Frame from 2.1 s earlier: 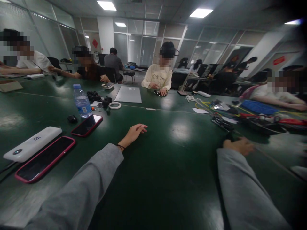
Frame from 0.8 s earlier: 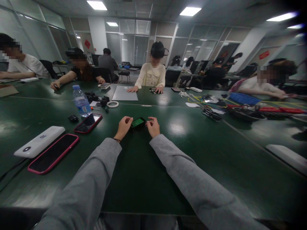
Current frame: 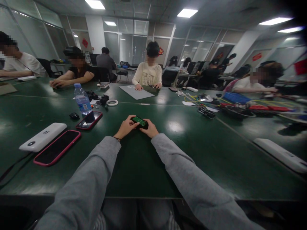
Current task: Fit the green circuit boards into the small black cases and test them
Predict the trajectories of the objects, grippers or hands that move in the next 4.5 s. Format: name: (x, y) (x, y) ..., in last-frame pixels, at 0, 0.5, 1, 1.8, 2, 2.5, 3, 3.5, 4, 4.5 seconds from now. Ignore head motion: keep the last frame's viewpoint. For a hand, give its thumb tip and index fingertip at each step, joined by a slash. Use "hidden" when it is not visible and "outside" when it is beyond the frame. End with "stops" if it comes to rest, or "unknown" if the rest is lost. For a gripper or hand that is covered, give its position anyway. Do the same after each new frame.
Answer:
green circuit board with small display: (139, 121) (141, 120) (145, 120) (144, 121) (144, 121) (143, 119) hidden hidden hidden (133, 116)
small black case: (139, 123) (141, 122) (145, 122) (145, 123) (144, 123) (144, 121) (139, 117) (136, 116) (141, 117) (143, 115)
left hand: (139, 124)/(136, 117) (140, 124)/(136, 117) (139, 121)/(137, 123) (146, 124)/(144, 119) (146, 124)/(145, 119) (145, 122)/(144, 117) (135, 111)/(139, 115) (131, 111)/(137, 114) (137, 112)/(138, 114) (129, 112)/(136, 113)
right hand: (140, 129)/(143, 120) (143, 128)/(143, 119) (144, 126)/(148, 117) (142, 127)/(146, 118) (142, 128)/(145, 120) (144, 124)/(146, 117) (145, 121)/(145, 118) (146, 120)/(144, 118) (139, 124)/(143, 118) (146, 119)/(148, 112)

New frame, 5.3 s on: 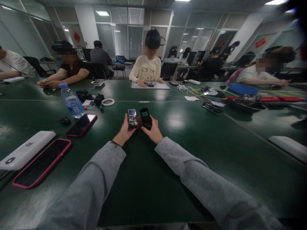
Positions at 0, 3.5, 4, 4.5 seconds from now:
small black case: (146, 118) (231, 123) (235, 125) (235, 125)
right hand: (143, 127)/(150, 116) (216, 119)/(228, 113) (143, 132)/(140, 121) (139, 126)/(138, 116)

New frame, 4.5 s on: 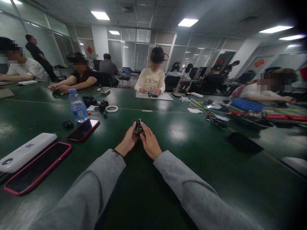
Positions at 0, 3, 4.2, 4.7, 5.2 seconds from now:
green circuit board with small display: (138, 128) (255, 137) (243, 136) (246, 135) (249, 137)
left hand: (136, 123)/(139, 124) (151, 131)/(155, 132) (153, 134)/(157, 136) stops
right hand: (142, 135)/(142, 124) (248, 140)/(261, 140) (236, 135)/(244, 134) (237, 134)/(248, 134) (239, 136)/(252, 137)

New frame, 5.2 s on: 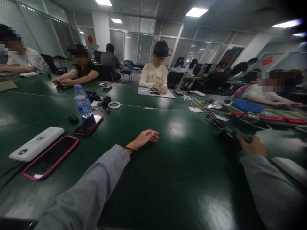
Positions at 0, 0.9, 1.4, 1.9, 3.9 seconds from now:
green circuit board with small display: (245, 137) (240, 136) (222, 132) (205, 129) (144, 133)
small black case: (230, 142) (230, 142) (216, 137) (202, 133) (145, 137)
left hand: (155, 132)/(158, 134) (155, 132)/(158, 135) (155, 132)/(159, 135) (155, 132)/(158, 132) (133, 121)/(130, 128)

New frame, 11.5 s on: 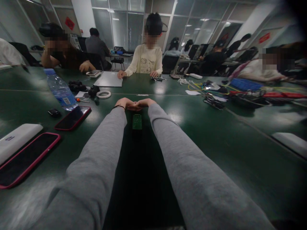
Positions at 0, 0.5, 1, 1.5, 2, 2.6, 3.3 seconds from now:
green circuit board with small display: (137, 121) (137, 121) (137, 121) (135, 120) (133, 118) (135, 119) (140, 115)
small black case: (137, 129) (137, 129) (137, 127) (135, 125) (134, 123) (137, 124) (141, 119)

